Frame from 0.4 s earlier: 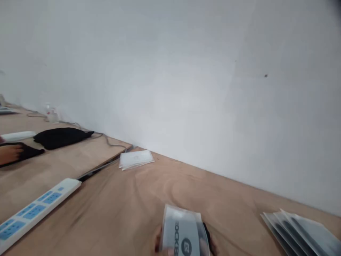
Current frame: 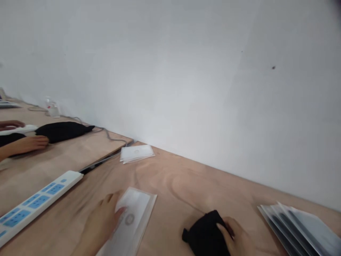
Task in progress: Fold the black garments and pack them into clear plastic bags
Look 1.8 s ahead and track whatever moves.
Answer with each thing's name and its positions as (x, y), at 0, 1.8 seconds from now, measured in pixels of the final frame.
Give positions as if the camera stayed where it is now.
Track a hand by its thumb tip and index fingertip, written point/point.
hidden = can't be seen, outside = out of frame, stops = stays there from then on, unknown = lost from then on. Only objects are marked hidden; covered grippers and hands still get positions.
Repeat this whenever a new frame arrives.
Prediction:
clear plastic bag with logo: (129, 222) (126, 208)
black garment: (207, 235) (212, 198)
left hand: (132, 203)/(133, 192) outside/(192, 248)
right hand: (217, 224)/(215, 225) outside

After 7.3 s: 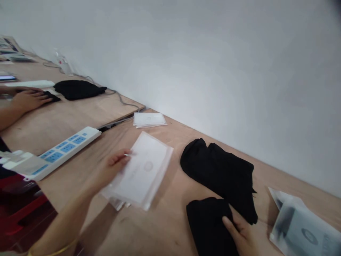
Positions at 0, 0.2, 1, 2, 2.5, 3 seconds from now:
black garment: hidden (210, 225) (205, 204) (223, 174) stops
clear plastic bag with logo: (306, 235) (306, 235) (306, 235) (333, 247) (214, 241) (202, 224)

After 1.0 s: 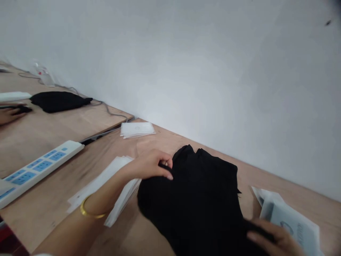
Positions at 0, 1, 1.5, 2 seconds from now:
black garment: (192, 212) (207, 178) stops
clear plastic bag with logo: (292, 225) (306, 236) (200, 249) (187, 232)
left hand: (174, 175)/(171, 171) (174, 195)/(181, 192) (203, 219)/(202, 229) (183, 188)/(183, 200)
right hand: (245, 225)/(242, 220) (268, 242)/(258, 239) (209, 211)/(207, 219) (213, 232)/(205, 223)

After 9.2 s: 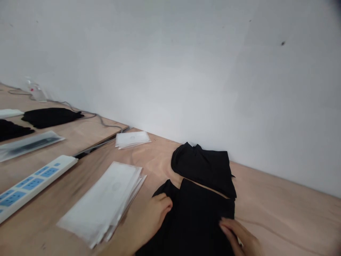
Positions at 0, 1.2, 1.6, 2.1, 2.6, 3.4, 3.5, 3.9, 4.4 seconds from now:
black garment: (192, 220) (188, 218) (188, 218) (187, 217) (188, 220) (189, 224) (191, 223) (197, 220) (204, 236)
left hand: (167, 207)/(170, 211) (172, 212)/(175, 192) (184, 186)/(181, 183) (182, 191)/(185, 184) (175, 190)/(184, 194) (196, 200)/(200, 192) (191, 201)/(193, 194) (189, 191)/(190, 190) (176, 237)/(180, 228)

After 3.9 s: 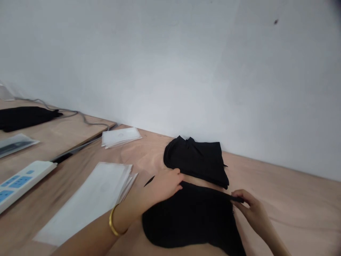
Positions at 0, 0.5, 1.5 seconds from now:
black garment: (189, 215) (196, 229) (199, 207)
left hand: (180, 187)/(182, 186) (168, 236)/(172, 225) unknown
right hand: (232, 200)/(233, 200) (251, 244)/(242, 229) (175, 226)/(178, 197)

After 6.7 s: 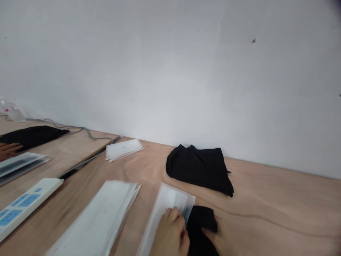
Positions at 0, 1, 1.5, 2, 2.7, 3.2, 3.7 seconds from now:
black garment: (201, 229) (182, 227) (180, 225) (178, 222) (179, 221) (226, 212) (271, 204)
clear plastic bag with logo: (166, 217) (178, 225) (177, 222) (175, 220) (177, 219) (225, 211) (271, 203)
left hand: (181, 233)/(183, 237) (189, 250)/(187, 248) unknown
right hand: (201, 225)/(200, 216) (195, 222)/(192, 222) unknown

